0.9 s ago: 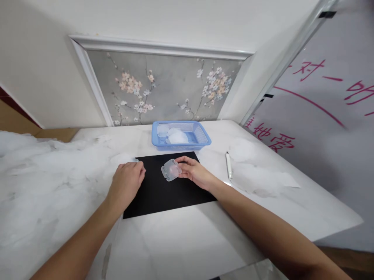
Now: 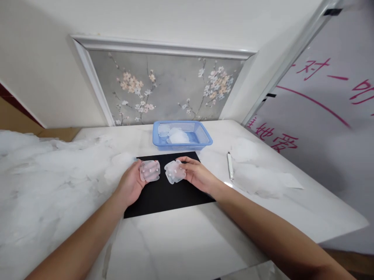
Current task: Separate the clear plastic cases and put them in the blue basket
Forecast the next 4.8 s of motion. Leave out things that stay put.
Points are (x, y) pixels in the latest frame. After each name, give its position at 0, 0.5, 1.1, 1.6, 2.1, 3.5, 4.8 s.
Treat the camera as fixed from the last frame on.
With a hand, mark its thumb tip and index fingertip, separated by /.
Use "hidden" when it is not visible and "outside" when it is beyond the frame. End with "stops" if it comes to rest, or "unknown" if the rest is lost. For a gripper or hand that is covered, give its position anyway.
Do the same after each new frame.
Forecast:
clear plastic case: (175, 172) (191, 175) (192, 179) (192, 182) (192, 182) hidden hidden
clear plastic case: (150, 170) (155, 172) (161, 175) (171, 176) (171, 175) hidden hidden
clear plastic case: hidden hidden hidden (138, 166) (139, 179) (160, 177) (173, 177)
left hand: (142, 161)/(147, 163) (140, 156)/(154, 158) (146, 159)/(158, 160) (142, 174)/(142, 171) (146, 168)/(143, 173) (147, 156)/(156, 166) (153, 170)/(151, 175)
right hand: (179, 164)/(180, 161) (179, 164)/(178, 162) (170, 175)/(169, 176) (176, 168)/(172, 166) (176, 165)/(173, 166) (170, 185)/(162, 169) (178, 171)/(176, 166)

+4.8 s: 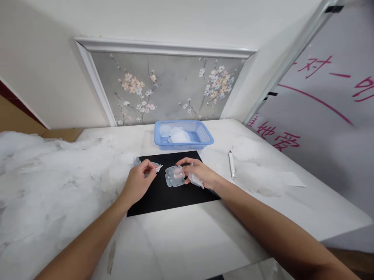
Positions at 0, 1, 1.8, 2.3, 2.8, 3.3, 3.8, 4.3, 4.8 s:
clear plastic case: (154, 167) (164, 178) (175, 175) (175, 176) hidden hidden hidden hidden hidden
clear plastic case: hidden hidden (156, 174) (157, 177) (160, 174) (173, 173) (173, 174) (176, 172) hidden
clear plastic case: hidden hidden hidden hidden hidden (134, 184) (141, 184) (151, 176) (158, 179)
bunch of clear plastic cases: (196, 180) (185, 186) (195, 181) (195, 182) (187, 172) (196, 182) (197, 181) (196, 181) (197, 183)
left hand: (155, 169)/(153, 173) (156, 164)/(160, 166) (158, 179)/(156, 181) (156, 176)/(155, 173) (154, 161)/(160, 162) (138, 179)/(143, 175) (145, 174)/(137, 177) (149, 162)/(155, 164) (146, 156)/(161, 164)
right hand: (180, 169)/(178, 165) (172, 174)/(169, 175) (182, 171)/(174, 165) (180, 170)/(175, 165) (175, 176)/(172, 168) (177, 166)/(177, 170) (178, 166)/(177, 166) (179, 163)/(179, 166) (174, 180)/(163, 177)

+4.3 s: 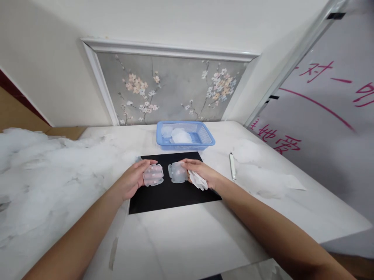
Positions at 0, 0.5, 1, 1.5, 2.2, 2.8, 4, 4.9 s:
clear plastic case: (153, 175) (160, 178) (174, 173) (174, 175) hidden hidden hidden hidden
clear plastic case: hidden hidden hidden (145, 166) (161, 176) (165, 179) (173, 174) hidden
clear plastic case: hidden hidden hidden hidden hidden hidden (141, 185) (161, 178)
left hand: (152, 161)/(157, 163) (149, 155)/(164, 163) (138, 166)/(140, 159) (146, 171)/(147, 175) (158, 163)/(159, 170) (150, 156)/(166, 163) (148, 174)/(148, 178) (157, 167)/(161, 165)
right hand: (181, 162)/(181, 165) (176, 179)/(165, 176) (180, 172)/(175, 171) (179, 175)/(176, 169) (180, 166)/(189, 169) (179, 177)/(165, 167) (179, 175)/(176, 169) (174, 182)/(163, 179)

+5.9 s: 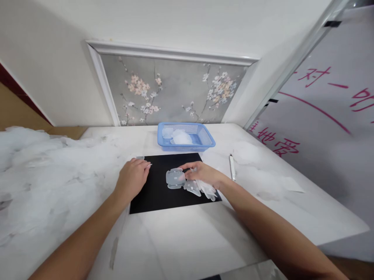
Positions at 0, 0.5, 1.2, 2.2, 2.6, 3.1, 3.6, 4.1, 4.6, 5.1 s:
clear plastic case: hidden (154, 169) (161, 174) (176, 174) (177, 175) (178, 174) hidden hidden hidden hidden
clear plastic case: hidden hidden (140, 161) (142, 162) (154, 168) (158, 173) (164, 177) (164, 177) (174, 173) (178, 177)
bunch of clear plastic cases: (202, 188) (199, 188) (183, 174) (201, 188) (200, 188) (200, 188) (189, 178) (184, 180) (198, 189) (203, 190)
left hand: (149, 166)/(153, 166) (152, 159)/(158, 158) (151, 157)/(164, 161) (138, 166)/(138, 170) (154, 171)/(154, 174) (158, 165)/(154, 169) (156, 160)/(164, 165) (153, 158)/(164, 163) (154, 165)/(158, 165) (131, 176)/(135, 177)
right hand: (185, 180)/(177, 171) (183, 175)/(177, 168) (179, 174)/(171, 167) (181, 171)/(184, 175) (180, 172)/(185, 176) (182, 170)/(187, 175) (187, 167)/(178, 166) (174, 188)/(170, 166) (178, 170)/(179, 178) (184, 174)/(184, 180)

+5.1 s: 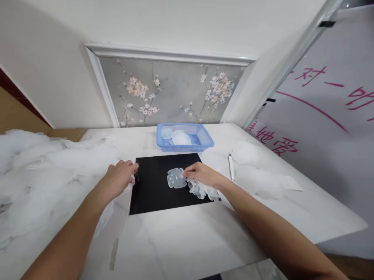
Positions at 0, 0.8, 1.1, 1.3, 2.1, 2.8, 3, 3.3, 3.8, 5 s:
clear plastic case: (176, 178) (176, 162) hidden hidden hidden hidden hidden hidden hidden hidden
clear plastic case: hidden (159, 179) (159, 179) (158, 178) (174, 175) (170, 174) (176, 171) (178, 170) (195, 171) (200, 178)
clear plastic case: hidden hidden hidden hidden hidden (153, 167) (152, 169) (156, 172) (160, 175) (179, 174)
bunch of clear plastic cases: (202, 190) (201, 176) (183, 134) (178, 137) (182, 137) stops
left hand: (131, 177)/(134, 179) (155, 166)/(160, 168) (154, 165)/(160, 168) (151, 163)/(159, 167) (134, 167)/(134, 163) (153, 162)/(157, 165) (150, 159)/(155, 161) (150, 162)/(159, 163) (151, 159)/(162, 163) (140, 175)/(142, 174)
right hand: (182, 174)/(183, 181) (184, 159)/(187, 164) (176, 128)/(178, 131) (176, 127)/(177, 128) (183, 171)/(176, 159) (179, 176)/(176, 176) (180, 164)/(182, 168) (183, 165)/(182, 162) (187, 165)/(186, 167) (184, 161)/(180, 166)

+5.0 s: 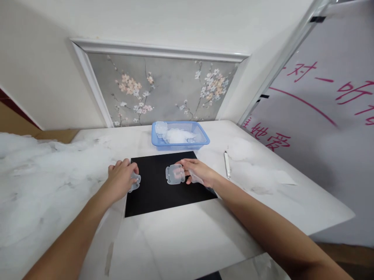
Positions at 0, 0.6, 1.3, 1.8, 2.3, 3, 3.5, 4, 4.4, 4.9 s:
clear plastic case: (134, 182) (156, 180) (165, 179) (174, 176) (174, 176) (172, 178) hidden hidden hidden hidden
clear plastic case: hidden hidden hidden hidden (129, 179) (145, 174) (158, 178) (167, 175) (172, 175) (172, 173)
left hand: (135, 177)/(137, 175) (154, 168)/(151, 171) (149, 171)/(153, 168) (142, 174)/(140, 178) (128, 179)/(135, 174) (150, 161)/(151, 161) (144, 158)/(159, 162) (151, 165)/(157, 162) (148, 174)/(149, 173) (148, 164)/(143, 167)
right hand: (180, 161)/(175, 165) (177, 166)/(176, 165) (169, 175)/(167, 178) (177, 162)/(174, 168) (176, 161)/(174, 170) (175, 170)/(173, 170) (173, 169)/(179, 169) (171, 172)/(171, 175) (176, 167)/(178, 171) (176, 166)/(178, 171)

